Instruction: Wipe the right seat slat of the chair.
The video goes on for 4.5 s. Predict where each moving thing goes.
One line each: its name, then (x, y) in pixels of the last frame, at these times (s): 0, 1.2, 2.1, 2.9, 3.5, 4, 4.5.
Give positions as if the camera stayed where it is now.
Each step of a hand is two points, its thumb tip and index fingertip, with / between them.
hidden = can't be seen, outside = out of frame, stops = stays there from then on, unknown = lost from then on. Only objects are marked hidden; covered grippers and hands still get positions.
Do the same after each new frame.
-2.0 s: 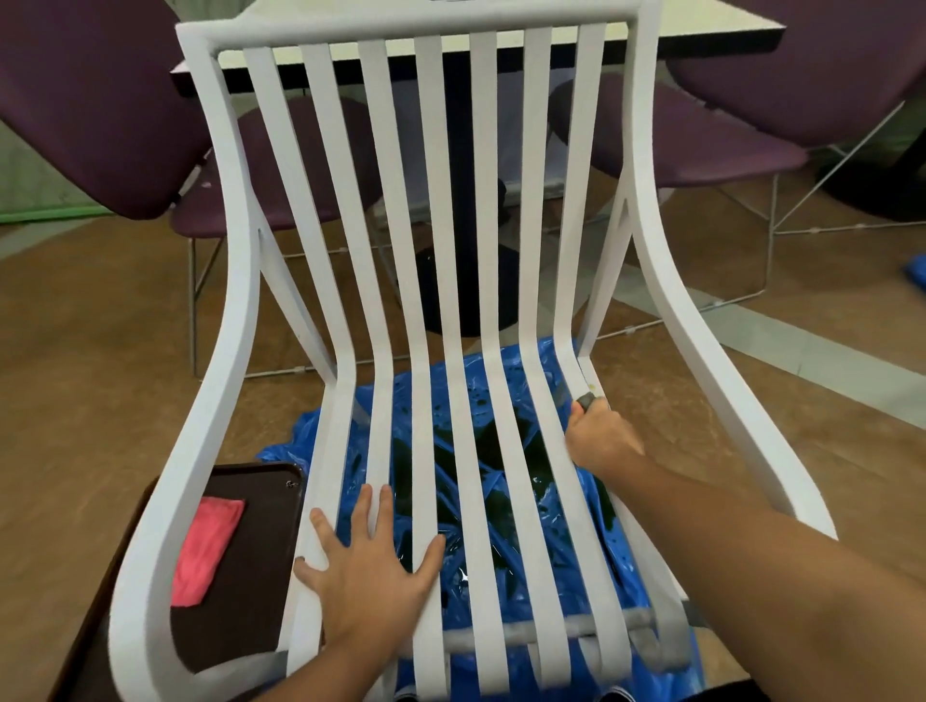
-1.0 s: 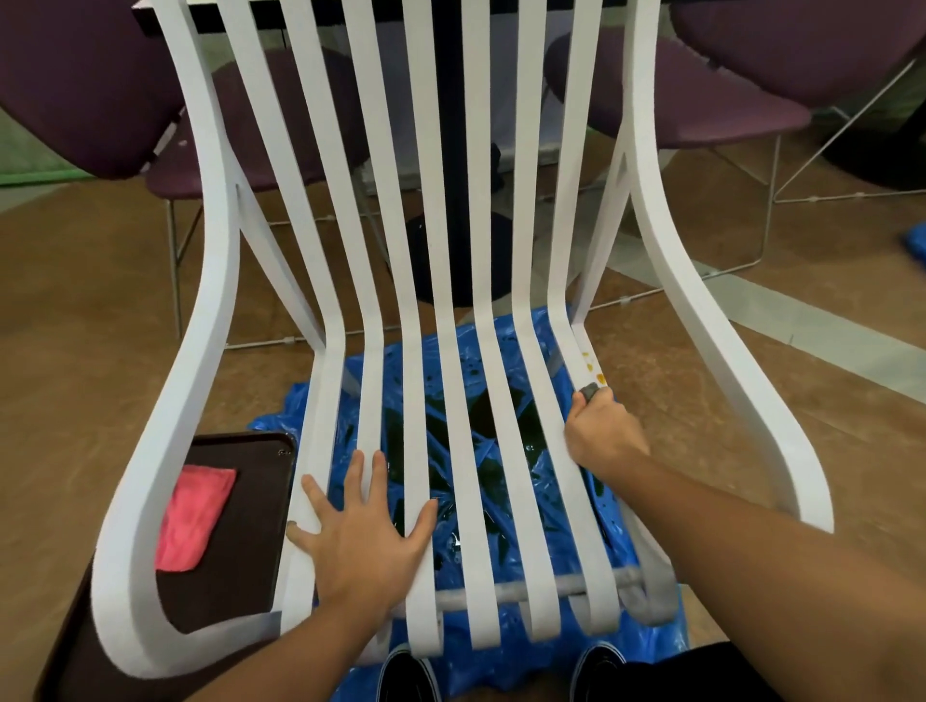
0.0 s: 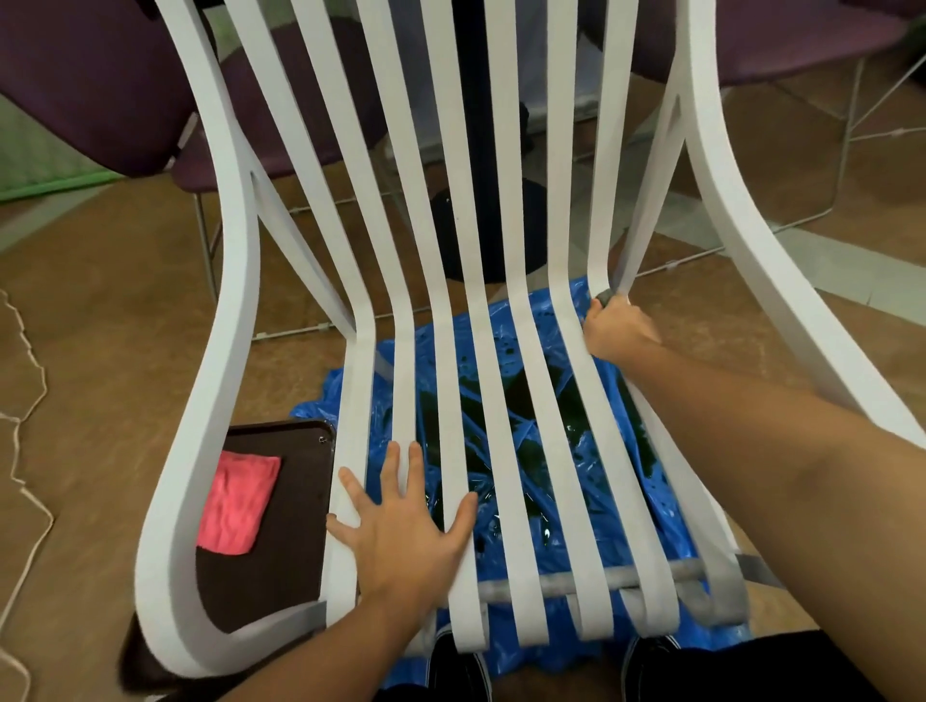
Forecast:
grey sanding cloth: (603, 300) (667, 460) (708, 349) (803, 375) (718, 496) (713, 498) (702, 476)
left hand: (470, 493)/(410, 440) (472, 498)/(409, 448) (470, 498)/(410, 448) (472, 496)/(412, 446) (472, 497)/(412, 446) (474, 497)/(441, 444) (492, 469)/(452, 428)
right hand: (597, 299)/(613, 310) (693, 441)/(686, 476) (675, 316)/(666, 290) (833, 326)/(809, 356) (697, 482)/(706, 489) (703, 495)/(704, 499) (688, 464)/(692, 489)

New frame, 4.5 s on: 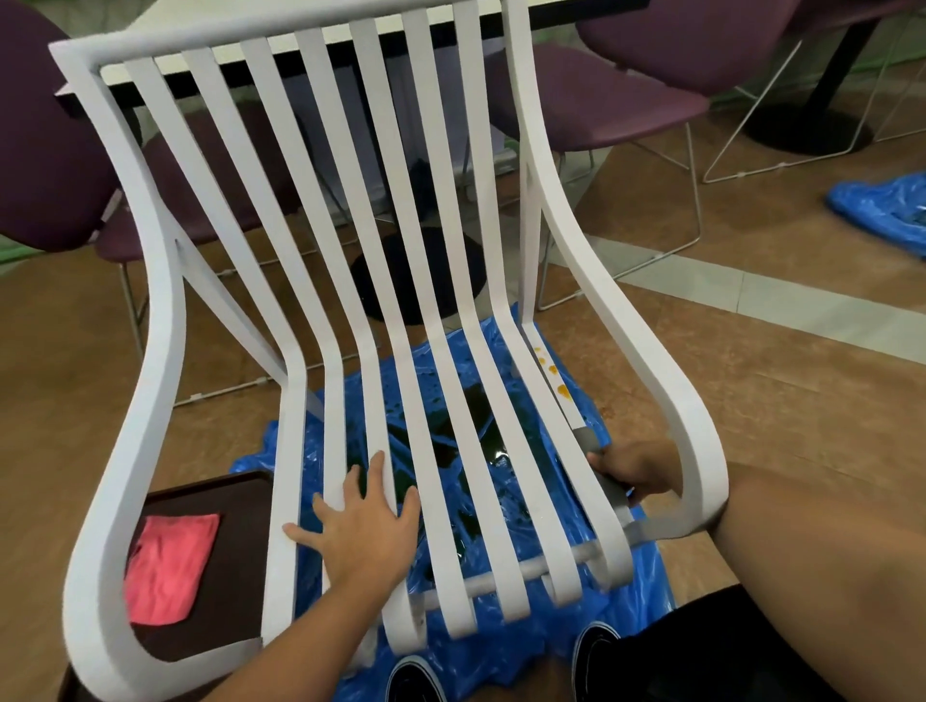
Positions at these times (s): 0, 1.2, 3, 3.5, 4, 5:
grey sanding cloth: (602, 466) (546, 363) hidden hidden (548, 366) (556, 378)
left hand: (411, 478)/(376, 449) (422, 477)/(374, 441) (423, 476)/(376, 446) (422, 476)/(373, 446) (425, 477)/(375, 446) (429, 465)/(378, 435)
right hand: (588, 457)/(596, 479) (537, 359)/(540, 382) unknown

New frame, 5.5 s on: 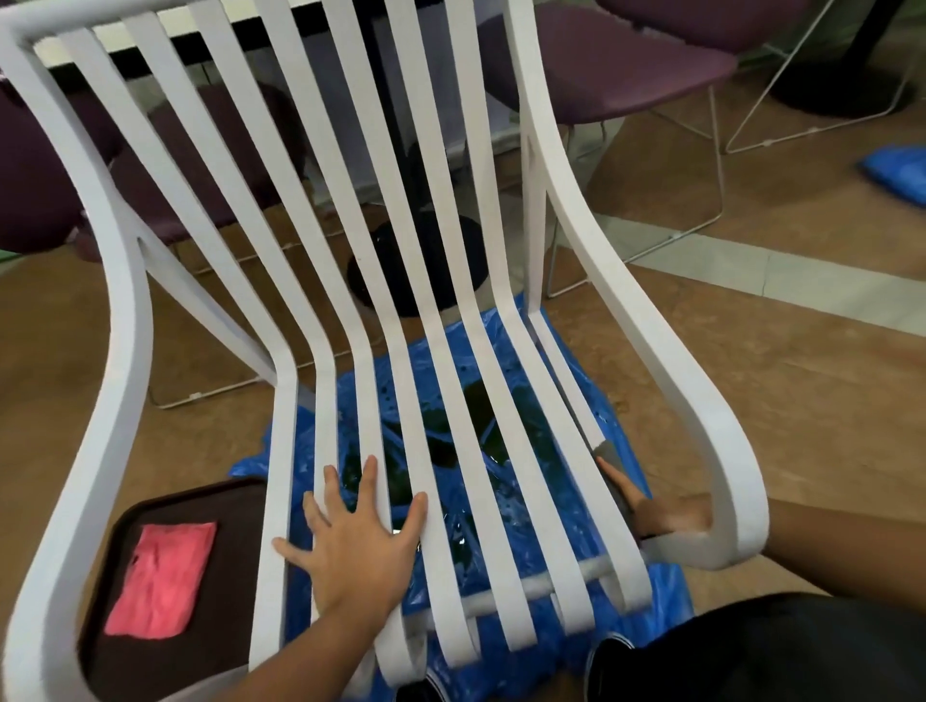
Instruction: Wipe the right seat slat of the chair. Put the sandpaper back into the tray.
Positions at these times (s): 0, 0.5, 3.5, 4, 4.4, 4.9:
grey sanding cloth: (564, 374) (562, 369) (538, 337) (576, 339) (627, 342) (764, 348)
left hand: (421, 491)/(368, 453) (418, 490)/(365, 452) (416, 483)/(365, 445) (416, 480)/(366, 446) (400, 486)/(354, 457) (455, 564)/(476, 574)

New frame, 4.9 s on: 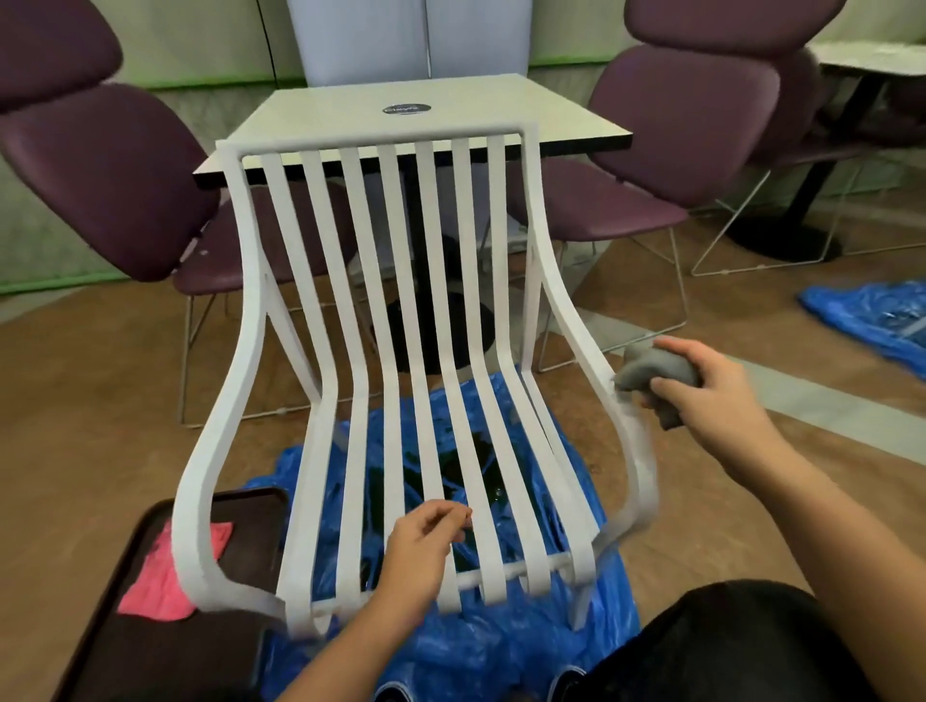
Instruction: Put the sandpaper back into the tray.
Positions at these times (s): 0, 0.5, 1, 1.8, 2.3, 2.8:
grey sanding cloth: (658, 379) (411, 543) (436, 575) (243, 546) (90, 580) (158, 686)
left hand: (460, 511)/(473, 519) (398, 529)/(423, 523) (453, 603)/(452, 562) (170, 519)/(254, 504) (84, 572)/(118, 565) (142, 695)/(148, 683)
right hand: (658, 383)/(653, 341) (409, 570)/(397, 496) (444, 524)/(414, 557) (247, 526)/(233, 498) (77, 580)/(79, 557) (178, 651)/(189, 642)

